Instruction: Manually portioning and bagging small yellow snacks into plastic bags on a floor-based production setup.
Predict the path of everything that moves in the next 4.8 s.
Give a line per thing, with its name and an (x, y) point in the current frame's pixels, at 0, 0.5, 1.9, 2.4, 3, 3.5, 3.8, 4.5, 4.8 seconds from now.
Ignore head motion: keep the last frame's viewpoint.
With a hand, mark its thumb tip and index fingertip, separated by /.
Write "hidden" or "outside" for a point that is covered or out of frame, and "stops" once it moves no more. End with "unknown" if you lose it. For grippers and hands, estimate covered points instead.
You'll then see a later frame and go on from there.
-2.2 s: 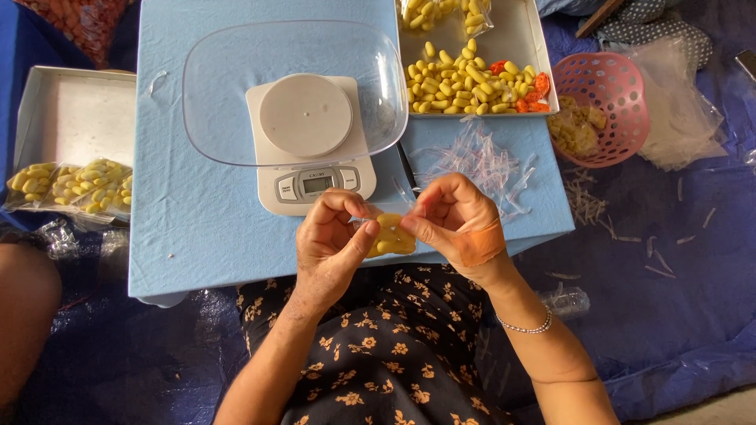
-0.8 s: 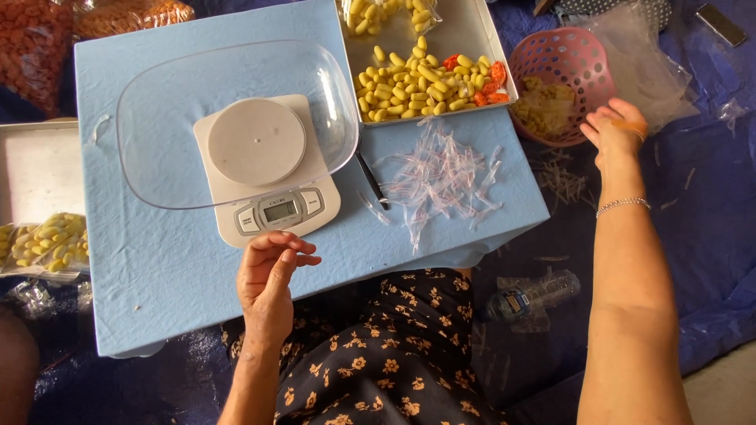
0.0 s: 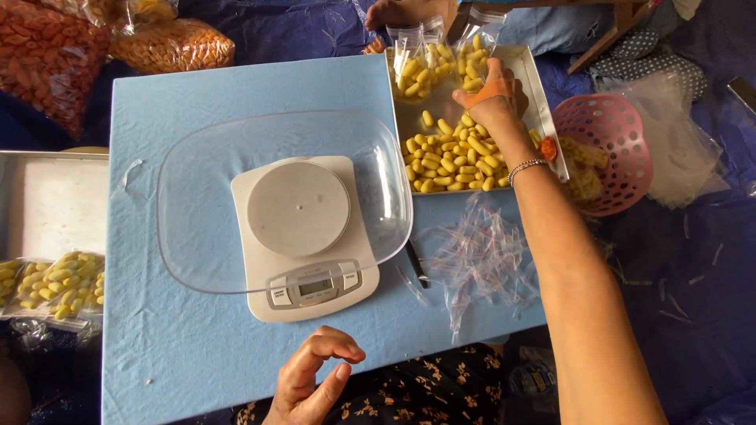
small clear bag of yellow snacks: (475, 63) (477, 64) (383, 411) (385, 402) (380, 398) (389, 410) (396, 410) (402, 400) (406, 384)
left hand: (345, 363)/(356, 356) (349, 358)/(362, 352) (403, 393)/(408, 347) (398, 397)/(407, 355) (387, 377)/(405, 326) (390, 386)/(396, 316) (400, 392)/(398, 323) (410, 387)/(405, 320) (412, 379)/(410, 313)
right hand: (455, 92)/(487, 65) (469, 84)/(484, 69) (384, 358)/(370, 341) (396, 372)/(378, 370) (438, 333)/(392, 364) (420, 335)/(397, 348) (392, 340)/(392, 332) (415, 315)/(420, 328) (433, 268)/(438, 277)

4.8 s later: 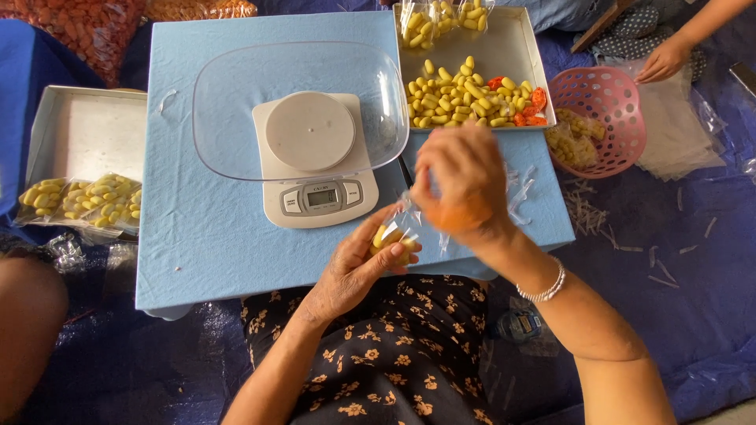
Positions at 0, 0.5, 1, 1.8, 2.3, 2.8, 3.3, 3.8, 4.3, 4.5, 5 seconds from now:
small clear bag of yellow snacks: (396, 240) (391, 243) (392, 240) (372, 240) stops
thin clear plastic strip: hidden hidden (398, 206) (477, 158) (479, 157) hidden hidden hidden hidden hidden hidden
left hand: (402, 249)/(404, 205) (397, 252)/(395, 202) (401, 249)/(397, 203) (378, 244)/(377, 202) stops
right hand: (424, 163)/(428, 171) (401, 201)/(403, 191) (403, 186)/(410, 195) (487, 153)/(485, 148) (499, 163)/(480, 149) (495, 154)/(485, 124) (490, 151)/(484, 125) (470, 169)/(482, 132) (485, 160)/(476, 138) (470, 161)/(469, 132) (485, 171)/(477, 163)

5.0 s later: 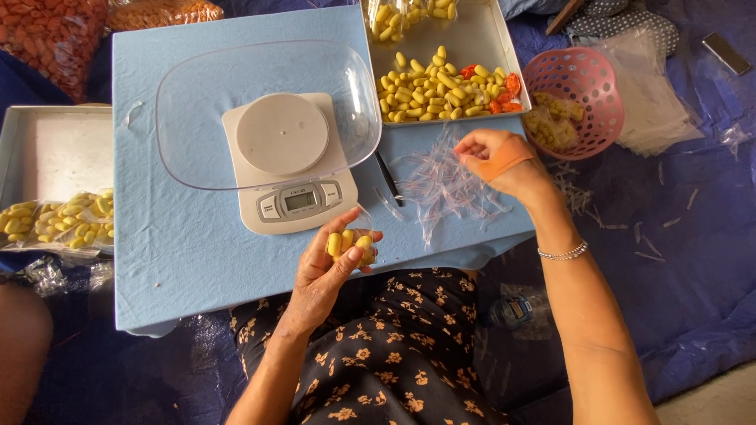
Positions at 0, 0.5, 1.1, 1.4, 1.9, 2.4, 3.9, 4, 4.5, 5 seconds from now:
small clear bag of yellow snacks: (351, 246) (353, 246) (354, 248) (359, 239) (364, 234) (376, 222) (383, 234) stops
left hand: (356, 250)/(355, 208) (359, 251)/(358, 210) (360, 255)/(359, 213) (368, 243)/(363, 201) (364, 237)/(363, 195) (353, 215)/(354, 198) (333, 210)/(353, 219) (339, 216)/(353, 220) (360, 222)/(349, 224) (356, 217)/(347, 207)
right hand: (464, 161)/(456, 153) (470, 136)/(459, 132) (469, 155)/(457, 151) (448, 167)/(439, 147) (376, 218)/(376, 214) (392, 208)/(394, 208) (409, 203)/(394, 214) (409, 203)/(394, 214) (422, 191)/(403, 180) (395, 214)/(387, 202)

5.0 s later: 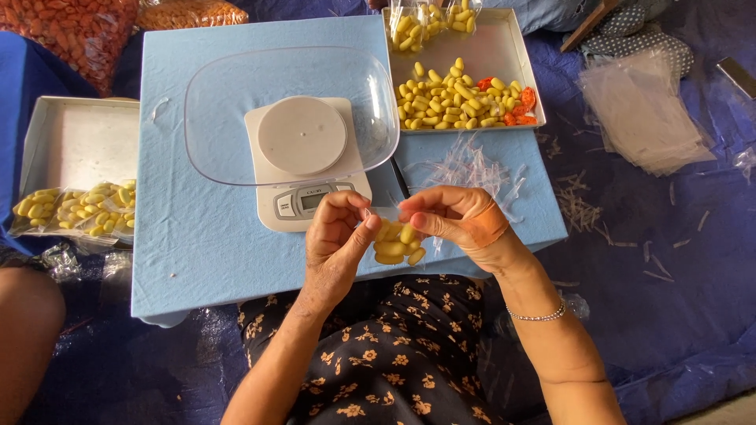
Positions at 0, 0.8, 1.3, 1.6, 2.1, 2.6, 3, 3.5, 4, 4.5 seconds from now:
small clear bag of yellow snacks: (397, 240) (386, 224) (389, 232) (508, 178) (575, 149) (568, 122) (562, 101) stops
small clear bag of yellow snacks: (432, 21) (432, 21) (432, 21) (432, 21) (432, 21) (432, 21) (430, 16) (421, 37) (413, 50) (425, 51)
small clear bag of yellow snacks: hidden hidden hidden hidden hidden hidden hidden (426, 44) (418, 57) (430, 57)
left hand: (373, 217)/(364, 207) (365, 219)/(361, 181) (382, 224)/(378, 199) (358, 238)/(357, 213) (350, 235)/(352, 213) (378, 244)/(384, 229) (361, 249)/(372, 237) (379, 255)/(393, 251) (381, 262)/(394, 251) (384, 269)/(397, 261)
right hand: (410, 216)/(403, 205) (412, 227)/(415, 201) (413, 220)/(412, 219) (542, 178)/(539, 178) (591, 143)/(591, 136) (500, 34)/(496, 14) (427, 15)/outside (442, 19)/(437, 1) (428, 32)/(428, 27) (442, 35)/(442, 31)

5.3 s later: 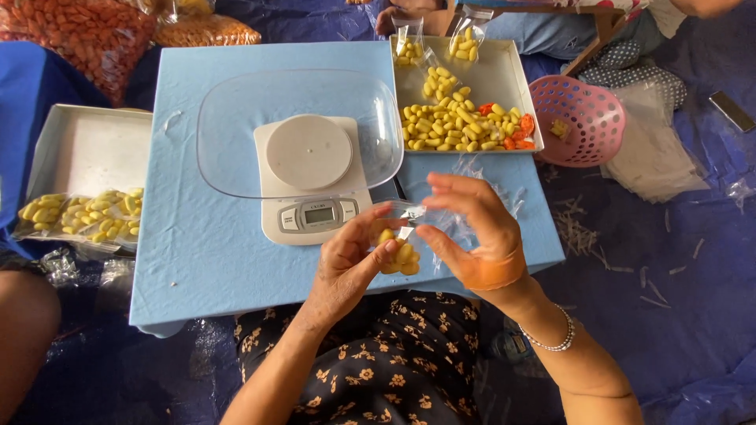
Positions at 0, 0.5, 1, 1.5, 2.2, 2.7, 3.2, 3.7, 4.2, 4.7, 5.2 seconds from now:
small clear bag of yellow snacks: (398, 251) (388, 260) (393, 269) (379, 247) (379, 251) stops
thin clear plastic strip: hidden hidden (434, 201) (472, 190) (473, 184) hidden hidden hidden hidden hidden hidden
left hand: (398, 243)/(391, 204) (404, 266)/(401, 234) (405, 266)/(405, 227) (377, 244)/(368, 205) (376, 247)/(367, 208) (374, 249)/(367, 209) stops
right hand: (417, 226)/(424, 199) (393, 231)/(394, 231) (453, 177)/(450, 181) (477, 185)/(476, 190) (478, 184)/(478, 167) (488, 189)/(472, 168) (472, 195)/(469, 166) (464, 196)/(482, 168) (451, 202)/(466, 197) (450, 211)/(464, 209) (490, 174)/(457, 202)

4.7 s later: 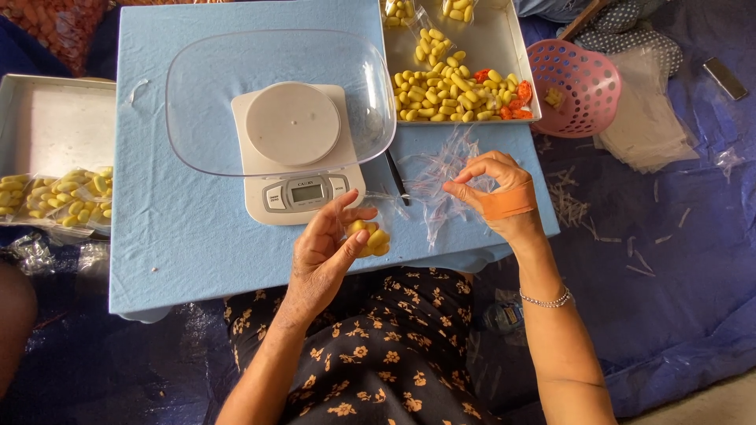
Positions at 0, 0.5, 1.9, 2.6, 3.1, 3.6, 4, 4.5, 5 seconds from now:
left hand: (368, 233)/(357, 190) (364, 233)/(354, 190) (366, 236)/(355, 193) (366, 236)/(354, 192) (365, 236)/(355, 193) (373, 233)/(360, 188) (379, 240)/(366, 191) (349, 219)/(354, 195) (346, 212)/(355, 206)
right hand: (444, 187)/(459, 184) (488, 146)/(452, 177) (467, 169)/(476, 124) (459, 172)/(480, 127) (465, 190)/(459, 138) (430, 201)/(424, 176) (395, 216)/(393, 213) (402, 210)/(399, 209) (402, 208)/(401, 201)

